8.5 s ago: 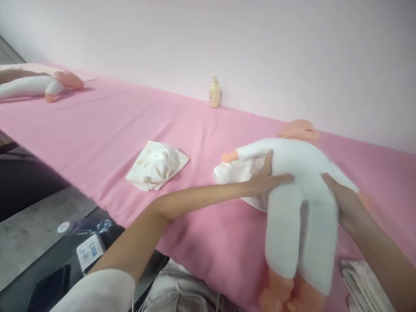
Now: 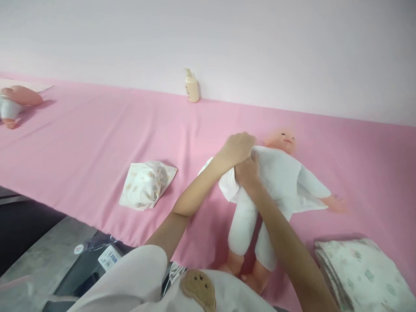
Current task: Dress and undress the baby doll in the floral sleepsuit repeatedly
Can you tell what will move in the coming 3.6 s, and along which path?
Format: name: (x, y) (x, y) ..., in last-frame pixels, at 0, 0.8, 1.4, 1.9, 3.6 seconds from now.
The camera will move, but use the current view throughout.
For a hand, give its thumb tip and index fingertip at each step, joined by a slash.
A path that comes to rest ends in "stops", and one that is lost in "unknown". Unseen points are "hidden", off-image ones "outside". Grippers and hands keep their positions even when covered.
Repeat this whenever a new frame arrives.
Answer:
white floral baby sleepsuit top: (237, 180) (233, 175) (235, 174) (234, 167) (242, 162)
baby doll with white cloth body: hidden (268, 187) (255, 190) (252, 190) (252, 192)
left hand: (247, 147)/(251, 149) (251, 141)/(247, 144) (252, 143)/(253, 147) (253, 128)/(254, 136) (256, 187)/(291, 193)

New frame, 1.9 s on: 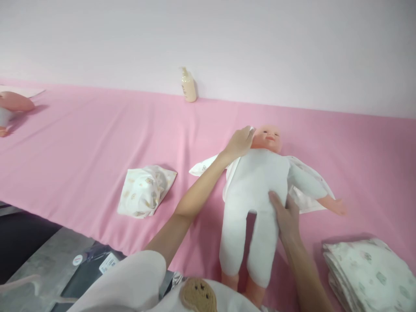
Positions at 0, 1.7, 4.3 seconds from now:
white floral baby sleepsuit top: (235, 169) (244, 165) (245, 177)
left hand: (254, 129)/(255, 136) (261, 192)/(298, 197) (239, 148)/(237, 156)

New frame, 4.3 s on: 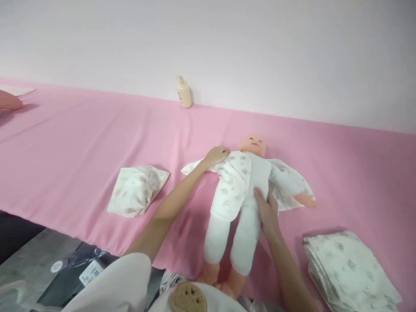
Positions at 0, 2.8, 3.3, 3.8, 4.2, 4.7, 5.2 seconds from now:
white floral baby sleepsuit top: (235, 178) hidden hidden (229, 166) (230, 166) (232, 165) (237, 182)
left hand: (230, 151)/(227, 158) (265, 185)/(262, 178) (284, 168)/(282, 156) (285, 158)/(284, 142) (274, 161)/(286, 150) (280, 163)/(288, 150) (275, 159)/(277, 159)

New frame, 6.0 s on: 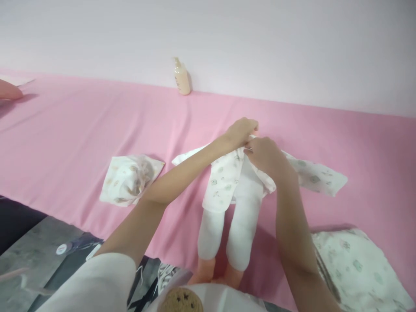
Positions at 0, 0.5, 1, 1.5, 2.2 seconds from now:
white floral baby sleepsuit top: (234, 172) (229, 175) (232, 181) (236, 172) (237, 175)
left hand: (248, 139)/(256, 134) (246, 152)/(257, 144) (254, 150)/(251, 146) (252, 136)/(249, 139) (225, 152)/(226, 147)
right hand: (250, 150)/(247, 156) (236, 172)/(220, 162) (250, 169)/(258, 178) (268, 192)/(263, 187) (259, 178)/(267, 172)

